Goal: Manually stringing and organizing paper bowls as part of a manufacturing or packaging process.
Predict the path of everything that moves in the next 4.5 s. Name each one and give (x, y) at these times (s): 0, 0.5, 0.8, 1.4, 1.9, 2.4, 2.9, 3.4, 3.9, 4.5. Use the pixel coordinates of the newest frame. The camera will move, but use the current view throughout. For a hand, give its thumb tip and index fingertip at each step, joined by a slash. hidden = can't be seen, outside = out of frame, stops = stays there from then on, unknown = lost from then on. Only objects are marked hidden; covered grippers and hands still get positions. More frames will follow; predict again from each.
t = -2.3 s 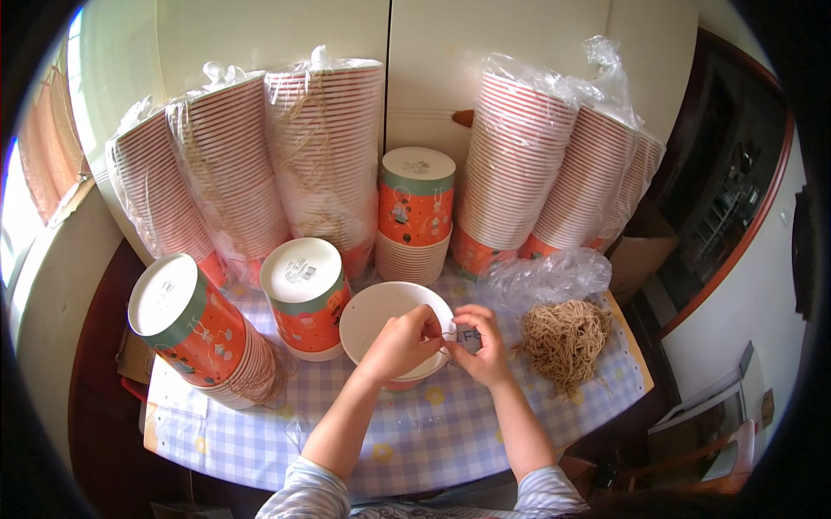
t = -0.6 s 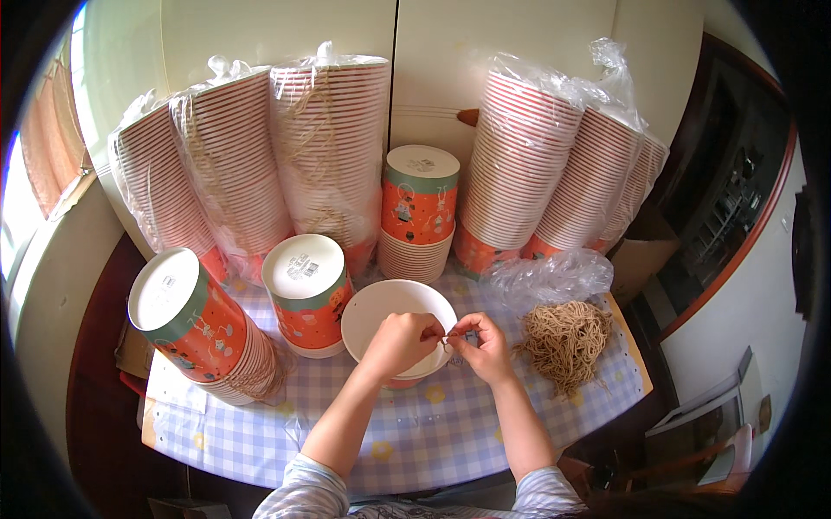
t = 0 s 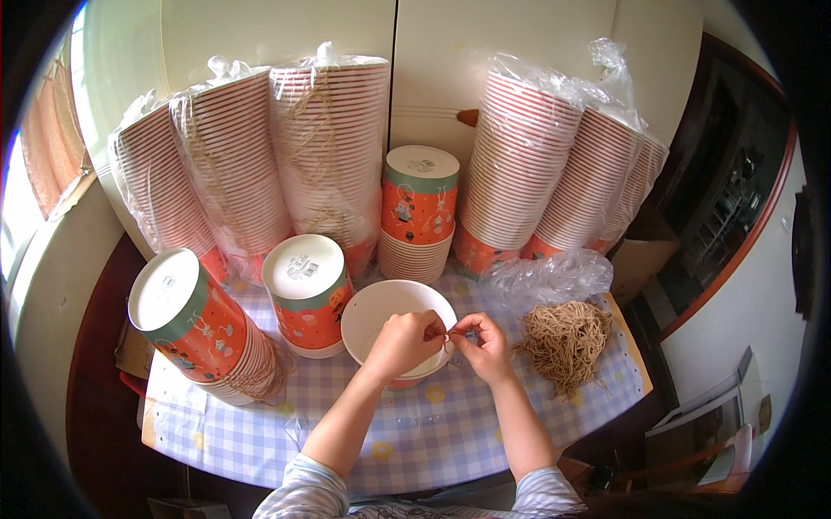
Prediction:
left hand: (440, 337)/(438, 331) (441, 341)/(442, 317) (445, 339)/(444, 312) (450, 341)/(449, 316) (449, 346)/(448, 337) (446, 346)/(445, 339) (443, 339)/(444, 329) (444, 342)/(440, 337) (445, 335)/(444, 331) (448, 333)/(442, 327)

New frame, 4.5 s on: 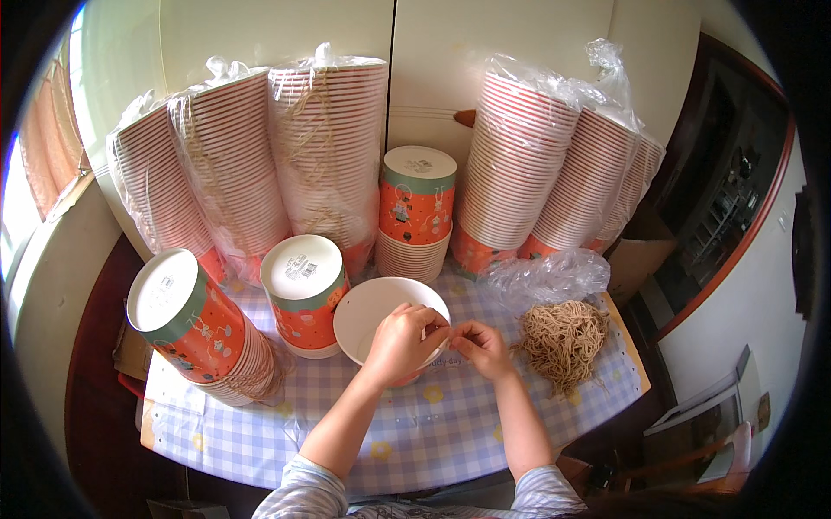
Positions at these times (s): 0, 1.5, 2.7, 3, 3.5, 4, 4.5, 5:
orange paper bowl with white inside: (392, 328) (393, 329) (442, 308) (442, 308) (442, 306) stops
piece of tan twine: (451, 336) (453, 333) (434, 363) (433, 364) (437, 354) (430, 368) (427, 369) (416, 365)
left hand: (446, 333)/(440, 327) (429, 369)/(422, 348) (430, 382)/(425, 376) (429, 380)/(427, 380) (436, 360)/(435, 363) (439, 350)/(438, 356) (440, 346)/(439, 347) (412, 336)/(410, 333)
right hand: (453, 339)/(450, 338) (467, 329)/(464, 331) (420, 388)/(417, 394) (419, 390)/(416, 392) (418, 407)/(415, 407) (419, 421)/(415, 421) (415, 427)/(413, 426) (416, 436)/(412, 432)

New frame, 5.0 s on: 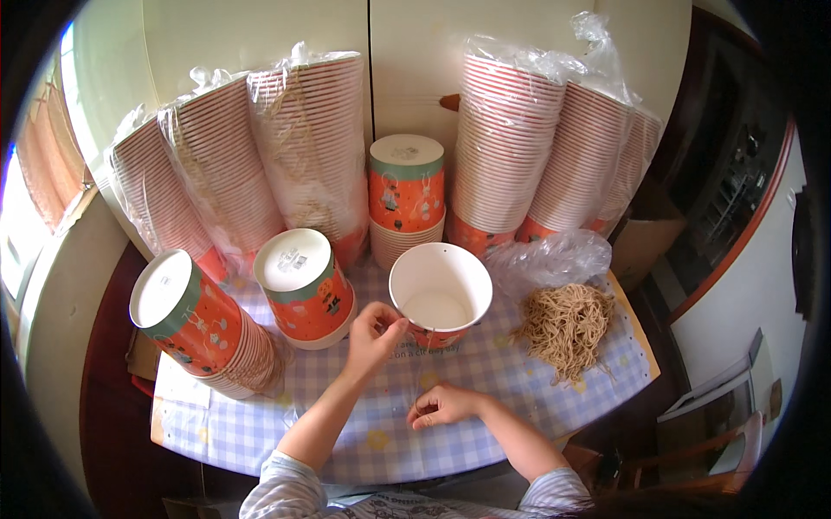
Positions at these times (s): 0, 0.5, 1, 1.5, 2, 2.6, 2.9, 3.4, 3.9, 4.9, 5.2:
orange paper bowl with white inside: (440, 295) (436, 302) (432, 318) (433, 317) (434, 315) (439, 313) (447, 311) (445, 335) (430, 336) (440, 334) (445, 332)
piece of tan twine: (410, 353) (420, 356) (456, 375) (449, 352) (435, 345) (403, 358) (414, 350) (452, 340) (445, 350) (449, 365) (448, 365)
left hand: (406, 324)/(404, 321) (425, 343)/(431, 329) (460, 387)/(468, 371) (441, 378)/(445, 342) (388, 329)/(391, 321) (339, 287)/(342, 281) (338, 286)/(341, 282) (376, 313)/(378, 300) (382, 332)/(382, 325) (393, 349)/(391, 344) (394, 350)/(393, 345)
right hand: (414, 425)/(411, 421) (420, 427)/(407, 427) (481, 354)/(459, 353) (453, 321)/(436, 304) (440, 344)/(422, 309) (383, 369)/(386, 316) (403, 341)/(398, 308) (461, 364)/(462, 289) (443, 318)/(420, 312) (421, 350)/(423, 331) (428, 339)/(422, 331)

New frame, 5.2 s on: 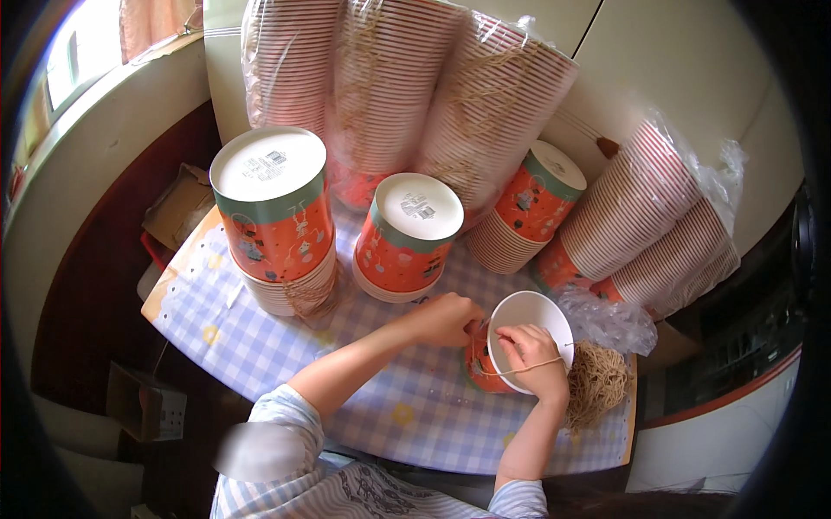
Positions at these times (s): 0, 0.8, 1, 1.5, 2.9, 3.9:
orange paper bowl with white inside: (522, 343) (525, 344) (531, 346) (529, 350) (534, 355) (534, 355)
piece of tan twine: (506, 372) (508, 371) (514, 372) (523, 351) (519, 354) (499, 334)
left hand: (464, 337)/(466, 331) (474, 343)/(479, 335) (480, 347)/(485, 340) (496, 350)/(496, 351) (505, 357)/(509, 356) (495, 328)/(490, 331)
right hand: (504, 341)/(503, 332) (498, 341)/(498, 340) (506, 340)/(507, 338) (515, 346)/(518, 340) (535, 351)/(538, 349) (504, 343)/(506, 330)

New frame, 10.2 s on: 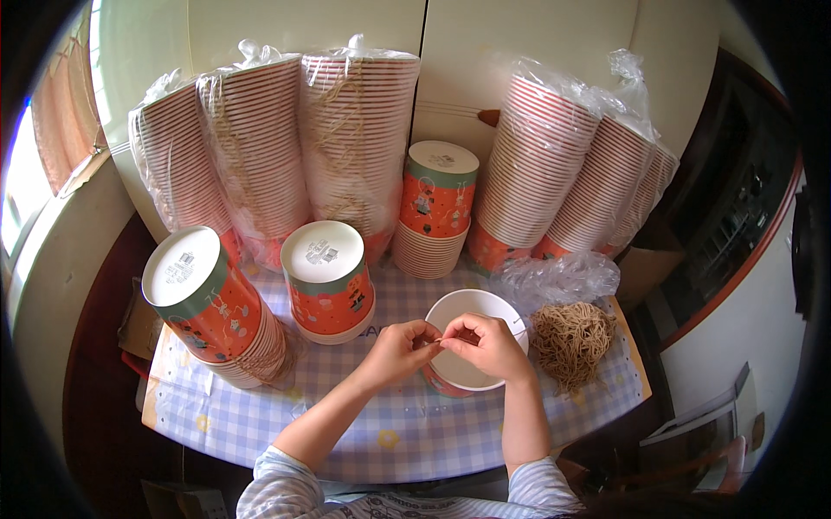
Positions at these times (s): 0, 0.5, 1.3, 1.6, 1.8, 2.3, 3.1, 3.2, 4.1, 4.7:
left hand: (441, 346)/(439, 339) (441, 344)/(443, 345) (432, 354)/(432, 343) (431, 349)/(430, 347) (430, 343)/(429, 343) (424, 337)/(420, 327) (433, 339)/(432, 337) stops

